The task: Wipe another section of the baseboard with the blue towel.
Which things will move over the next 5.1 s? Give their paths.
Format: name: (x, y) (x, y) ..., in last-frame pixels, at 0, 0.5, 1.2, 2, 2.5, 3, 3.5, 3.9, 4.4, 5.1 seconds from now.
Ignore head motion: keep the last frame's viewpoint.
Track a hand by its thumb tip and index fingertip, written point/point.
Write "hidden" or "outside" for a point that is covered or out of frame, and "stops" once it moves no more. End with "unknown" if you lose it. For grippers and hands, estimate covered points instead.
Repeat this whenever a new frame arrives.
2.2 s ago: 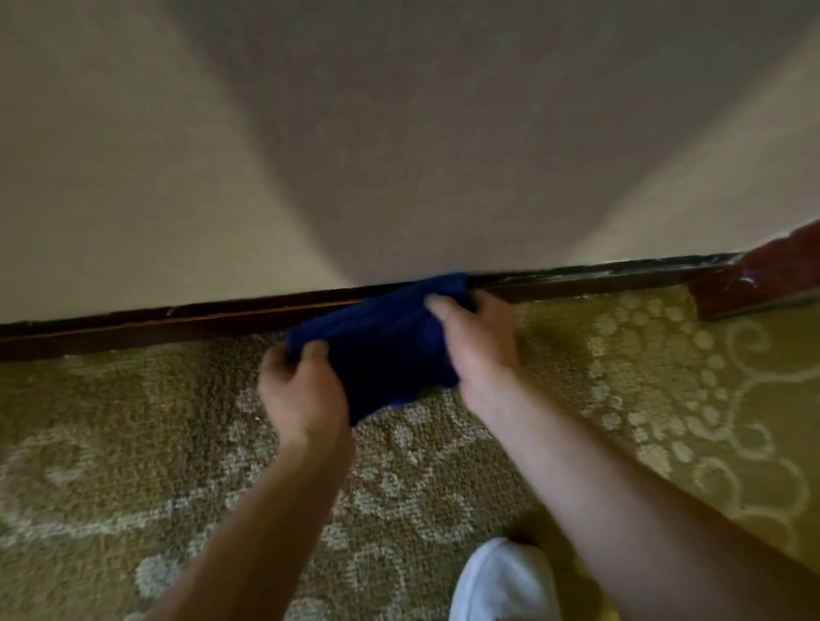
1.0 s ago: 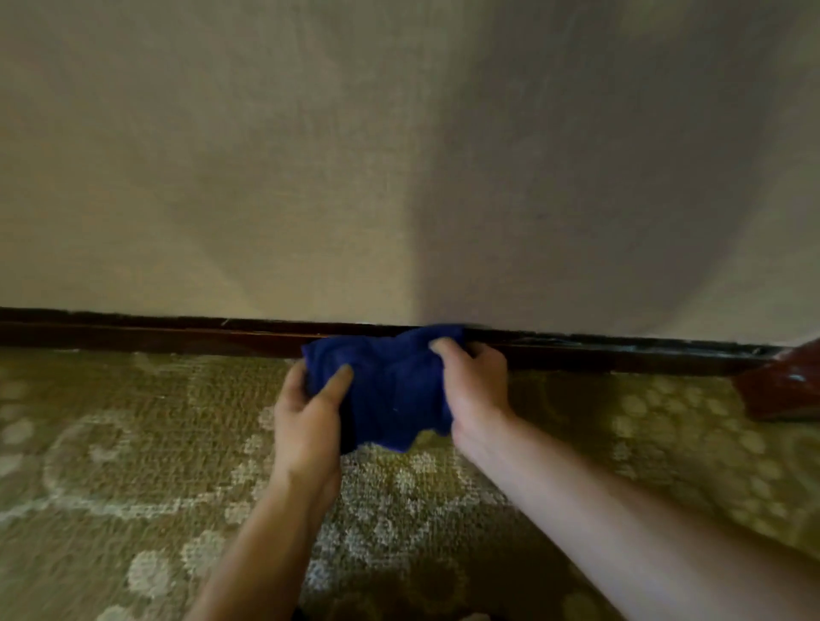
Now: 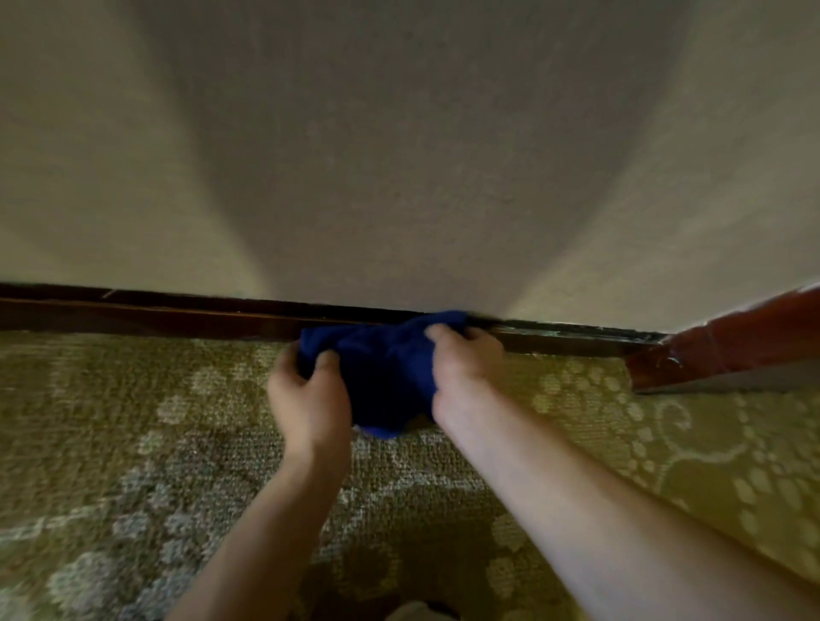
blue towel: (382, 369) (384, 370) (259, 372) (338, 367) (435, 366) (486, 380) (468, 373) (457, 372) (474, 375) (546, 381)
left hand: (326, 355)/(330, 332) (323, 346)/(315, 342) (187, 347)/(179, 340) (269, 345)/(262, 338) (399, 350)/(393, 341) (452, 376)/(448, 376) (434, 356)/(428, 359) (427, 352)/(424, 348) (457, 350)/(440, 341) (532, 376)/(528, 375)
right hand: (426, 326)/(431, 325) (424, 330)/(432, 332) (301, 343)/(305, 338) (383, 344)/(383, 335) (487, 318)/(486, 321) (524, 325)/(522, 341) (506, 328)/(506, 334) (492, 329)/(494, 343) (507, 328)/(505, 339) (587, 332)/(582, 336)

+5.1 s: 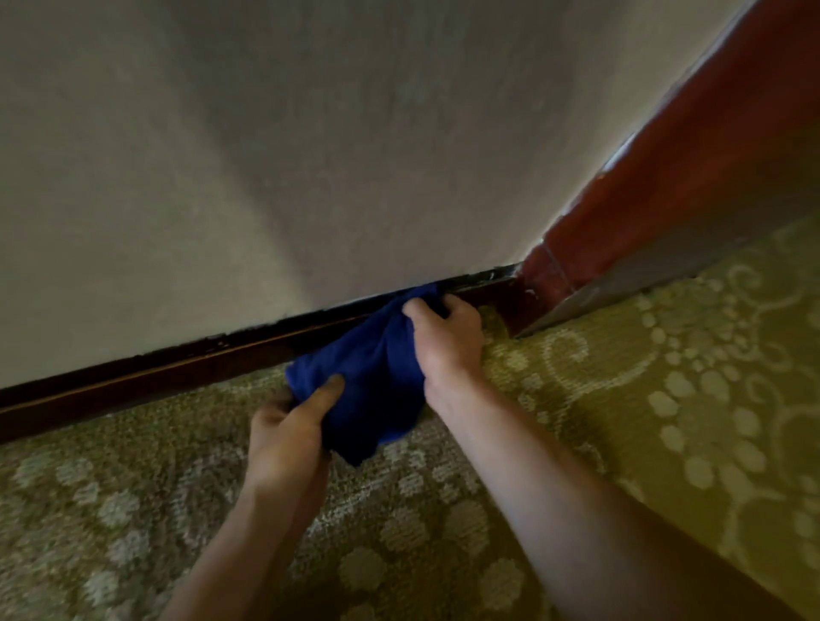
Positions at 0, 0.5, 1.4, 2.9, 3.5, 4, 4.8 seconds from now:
blue towel: (368, 374) (418, 347) (451, 334) (445, 342) (512, 375) (565, 335) (542, 371)
left hand: (338, 377)/(344, 373) (403, 353)/(403, 335) (419, 359)/(420, 328) (410, 345)/(429, 324) (470, 337)/(472, 327) (531, 277)/(530, 285) (513, 315)/(489, 315)
right hand: (405, 298)/(408, 302) (448, 286)/(451, 297) (486, 273)/(490, 280) (492, 299)/(492, 295) (563, 377)/(556, 358) (605, 359)/(605, 335) (589, 383)/(580, 366)

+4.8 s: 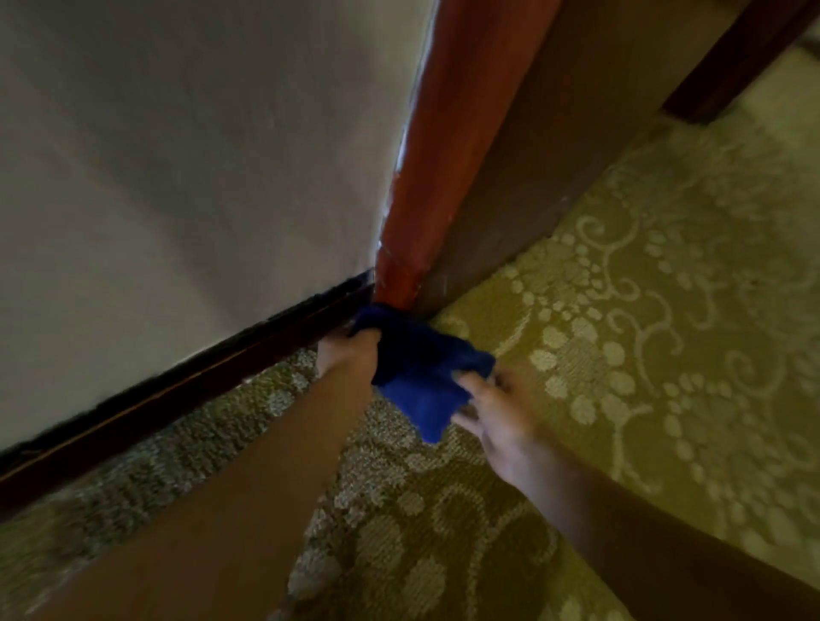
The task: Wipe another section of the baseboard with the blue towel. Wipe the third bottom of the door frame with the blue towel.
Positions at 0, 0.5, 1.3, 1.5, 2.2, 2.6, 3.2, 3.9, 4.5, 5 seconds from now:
blue towel: (420, 366) (418, 475) (497, 364) (477, 333) (447, 339) (481, 289) (504, 258) (489, 279) (524, 250) (514, 279)
left hand: (381, 320)/(364, 325) (342, 492)/(337, 452) (462, 361)/(419, 358) (435, 338)/(413, 340) (417, 333)/(416, 332) (445, 295)/(458, 283) (478, 255)/(480, 268) (456, 275)/(467, 275) (509, 242)/(502, 235) (506, 272)/(507, 260)
right hand: (458, 366)/(450, 352) (489, 419)/(470, 408) (540, 307)/(529, 312) (513, 288)/(520, 286) (462, 302)/(460, 290) (497, 253)/(496, 248) (519, 224)/(522, 223) (506, 245)/(504, 244) (539, 219)/(540, 211) (529, 249)/(527, 242)

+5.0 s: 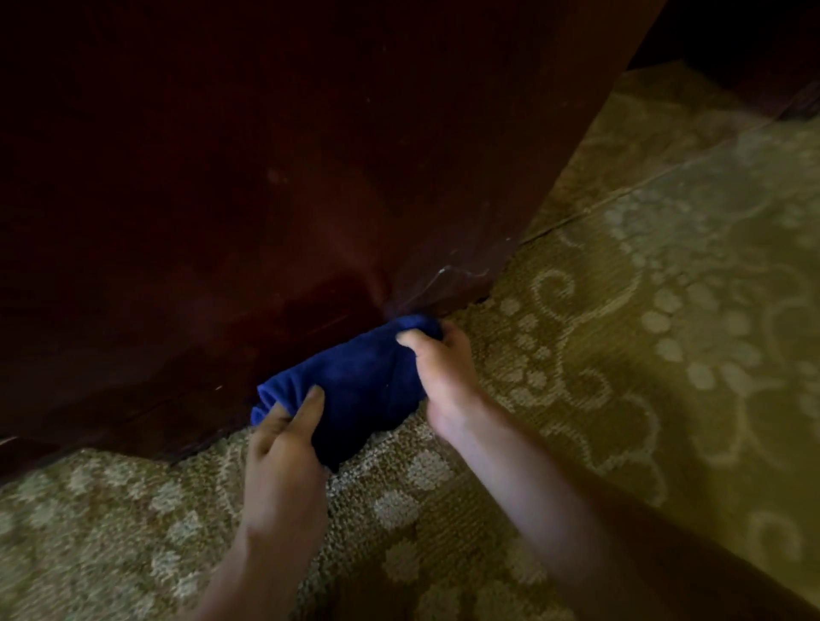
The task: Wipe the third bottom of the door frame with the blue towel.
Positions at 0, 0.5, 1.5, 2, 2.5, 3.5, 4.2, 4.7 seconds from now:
blue towel: (352, 388) (469, 303) (416, 345) (437, 325) (483, 288) (247, 438) (336, 375) (206, 443)
left hand: (321, 385)/(331, 365) (443, 306)/(426, 291) (389, 339)/(367, 337) (393, 336)/(391, 331) (451, 293)/(422, 293) (152, 448)/(148, 430) (271, 371)/(287, 385) (94, 462)/(89, 441)
right hand: (402, 336)/(405, 323) (511, 252)/(518, 243) (463, 292)/(462, 289) (480, 263)/(483, 254) (530, 228)/(538, 220) (294, 377)/(300, 364) (381, 334)/(381, 323) (261, 391)/(267, 383)

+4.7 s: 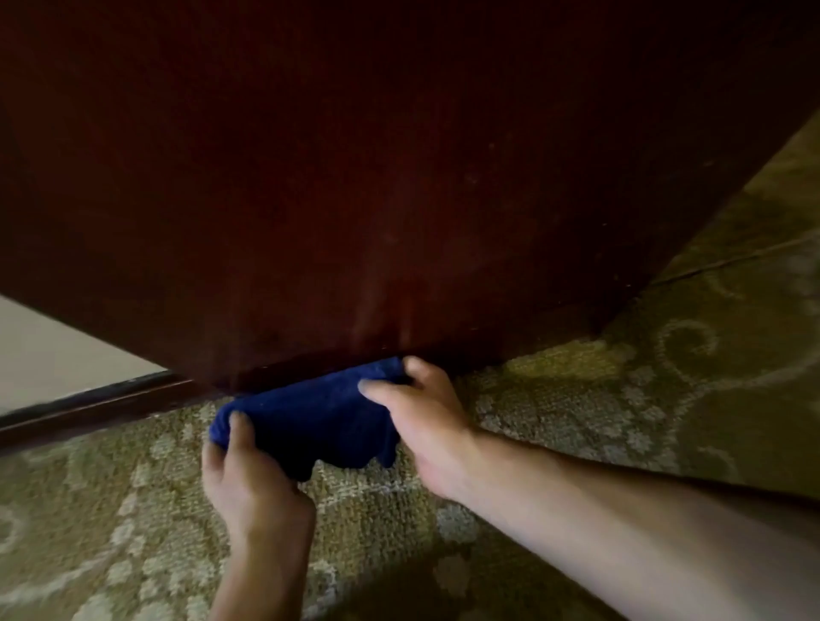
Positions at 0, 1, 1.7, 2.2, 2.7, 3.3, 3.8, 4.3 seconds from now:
blue towel: (314, 419) (590, 322) (760, 294) (633, 353) (637, 335) (704, 324) (727, 259) (697, 278)
left hand: (243, 411)/(242, 395) (542, 313)/(524, 303) (712, 249)/(688, 255) (591, 357)/(590, 349) (585, 364)/(570, 356) (666, 318)/(658, 312) (698, 264)/(701, 241) (678, 285)/(672, 260)
right hand: (360, 388)/(365, 382) (669, 272)/(652, 273) (788, 272)/(782, 269) (652, 288)/(636, 277) (669, 267)/(668, 255) (745, 282)/(726, 277) (745, 229)/(741, 212) (706, 245)/(705, 226)

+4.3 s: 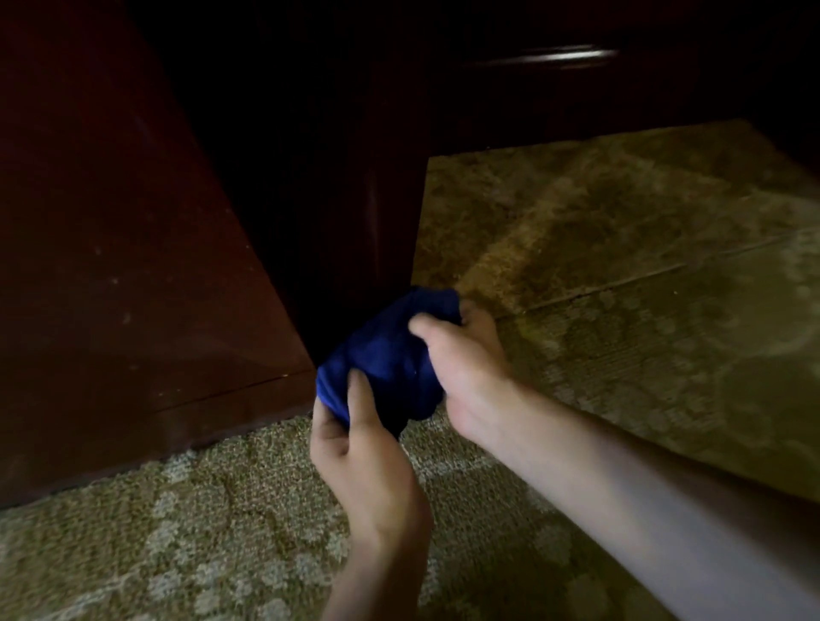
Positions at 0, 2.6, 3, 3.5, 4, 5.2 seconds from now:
blue towel: (388, 360) (498, 432) hidden hidden hidden outside
left hand: (356, 372)/(349, 341) (414, 438)/(449, 425) unknown
right hand: (411, 318)/(415, 295) (563, 407)/(544, 381) unknown

